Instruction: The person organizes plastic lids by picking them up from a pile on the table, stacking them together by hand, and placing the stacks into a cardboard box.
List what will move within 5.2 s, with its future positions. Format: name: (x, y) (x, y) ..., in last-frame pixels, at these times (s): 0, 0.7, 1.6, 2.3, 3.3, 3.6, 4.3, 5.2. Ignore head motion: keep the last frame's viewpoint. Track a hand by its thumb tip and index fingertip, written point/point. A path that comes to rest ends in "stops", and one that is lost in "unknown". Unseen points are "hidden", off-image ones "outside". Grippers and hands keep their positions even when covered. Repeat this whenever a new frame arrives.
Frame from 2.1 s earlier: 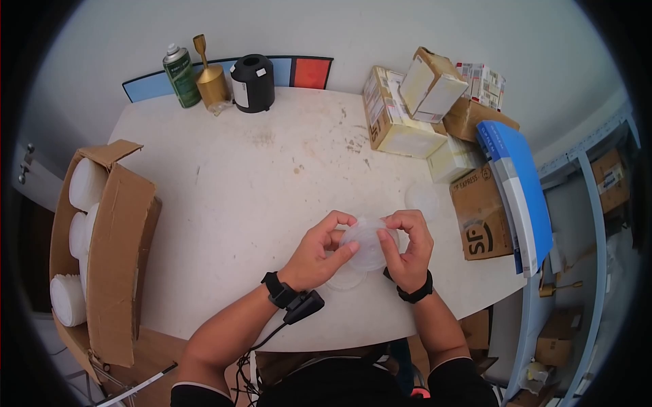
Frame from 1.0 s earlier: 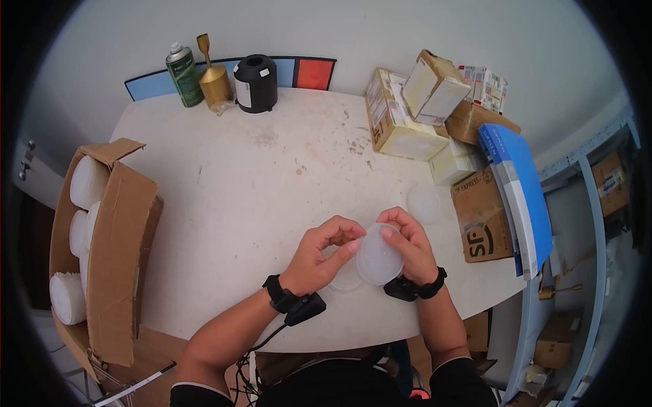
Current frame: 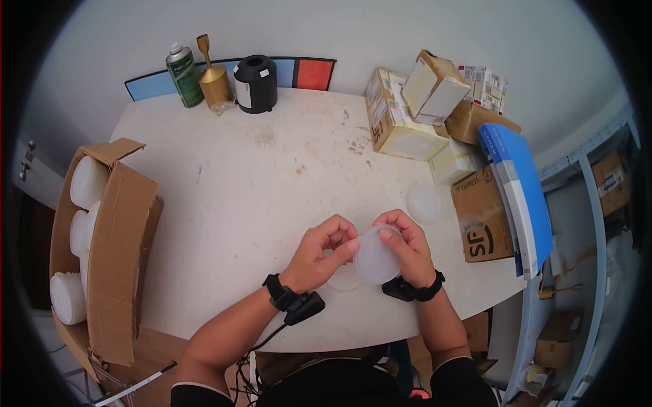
stack of translucent plastic lids: (377, 254) (385, 258) (378, 255) (365, 241) (376, 236) (447, 193) (427, 202) (425, 202)
left hand: (355, 245)/(356, 240) (363, 254)/(366, 242) (353, 241)/(353, 251) (336, 221)/(338, 234) (332, 217)/(338, 231) (330, 217)/(335, 229) (329, 216)/(334, 227) (350, 240)/(345, 222)
right hand: (383, 233)/(376, 227) (380, 232)/(371, 230) (377, 236)/(377, 225) (357, 270)/(373, 219) (370, 259)/(389, 216) (429, 208)/(456, 184) (420, 213)/(440, 192) (416, 215)/(437, 191)

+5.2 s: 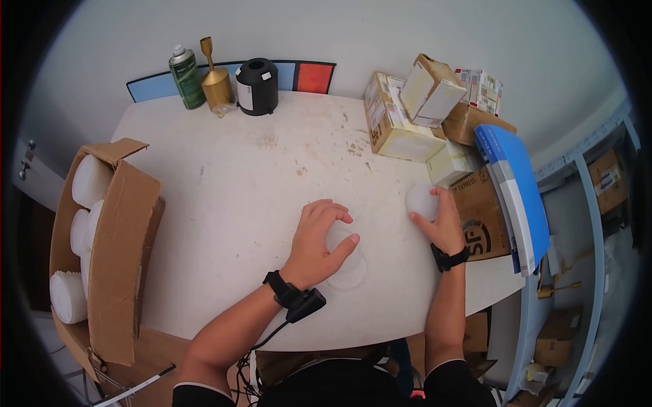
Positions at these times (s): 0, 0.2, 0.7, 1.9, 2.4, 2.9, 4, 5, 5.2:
clear round plastic lid: (342, 251) (342, 251) (348, 253) (354, 241) (355, 243) (360, 231) (363, 220) (341, 212) (336, 210)
left hand: (351, 239)/(346, 221) (360, 263)/(356, 222) (352, 274)/(363, 228) (362, 256)/(361, 214) (363, 259)/(363, 216) (357, 245)/(352, 210) (345, 227)/(341, 224) (322, 208)/(324, 204) (316, 203)/(317, 192)
right hand: (415, 215)/(435, 192) (415, 215)/(434, 193) (415, 216)/(434, 193) (365, 246)/(369, 234) (368, 243)/(370, 232) (381, 231)/(384, 226) (383, 225)/(383, 214) (366, 242)/(371, 223) (351, 272)/(359, 237)

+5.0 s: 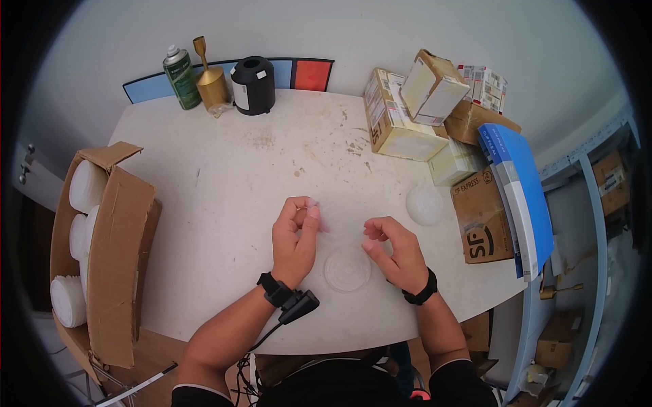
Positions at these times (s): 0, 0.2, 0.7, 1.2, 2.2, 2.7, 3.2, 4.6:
clear round plastic lid: (337, 217) (331, 215) (332, 218) (323, 205) (355, 238) (354, 238) (352, 235) (357, 233)
clear round plastic lid: (347, 269) (347, 269) (350, 270) (384, 238) (374, 239) (371, 237) (364, 236) (361, 238)
left hand: (318, 211)/(321, 207) (312, 207)/(313, 195) (312, 208)/(311, 190) (303, 207)/(310, 200) (342, 229)/(342, 230) (342, 230)/(341, 233) (337, 226)/(336, 230) (333, 223)/(334, 212)
right hand: (364, 246)/(369, 227) (349, 277)/(357, 241) (353, 283)/(357, 248) (374, 237)/(387, 229) (379, 236)/(377, 226) (375, 238)/(384, 213) (354, 263)/(366, 220) (355, 262)/(372, 217)

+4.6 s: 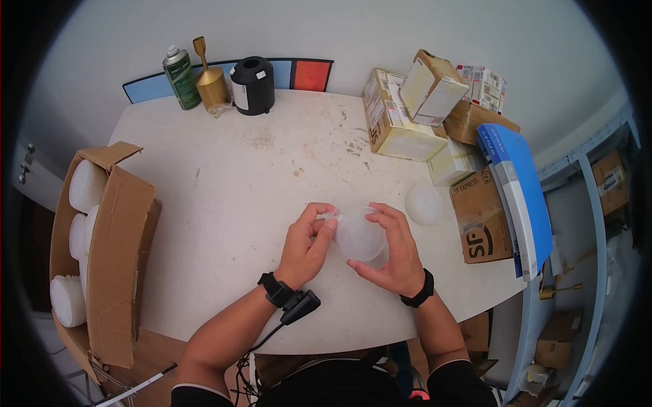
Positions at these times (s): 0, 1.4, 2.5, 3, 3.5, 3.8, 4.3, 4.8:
clear round plastic lid: (357, 233) (356, 237) (354, 243) (353, 243) (351, 247) (353, 248) (435, 199) (434, 200)
clear round plastic lid: (361, 237) (358, 239) (354, 243) (353, 243) (351, 247) (353, 248) (435, 199) (434, 200)
left hand: (332, 223)/(334, 211) (328, 218)/(331, 225) (328, 221)/(333, 232) (331, 223)/(333, 234) (328, 223)/(330, 233) (330, 223)/(331, 233) stops

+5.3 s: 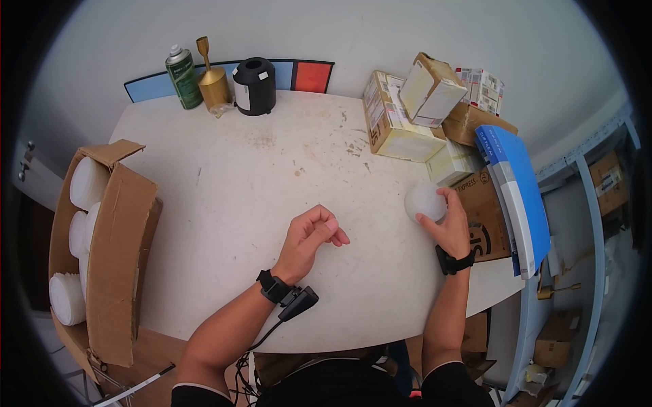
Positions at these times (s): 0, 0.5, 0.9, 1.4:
clear round plastic lid: (427, 202) (425, 204) (424, 204) (400, 221)
pile of translucent plastic lids: (423, 207) (424, 205) (424, 204) (400, 221)
right hand: (422, 217)/(441, 192) (422, 210)/(440, 194) (421, 207)/(441, 196) (397, 228)/(410, 198)

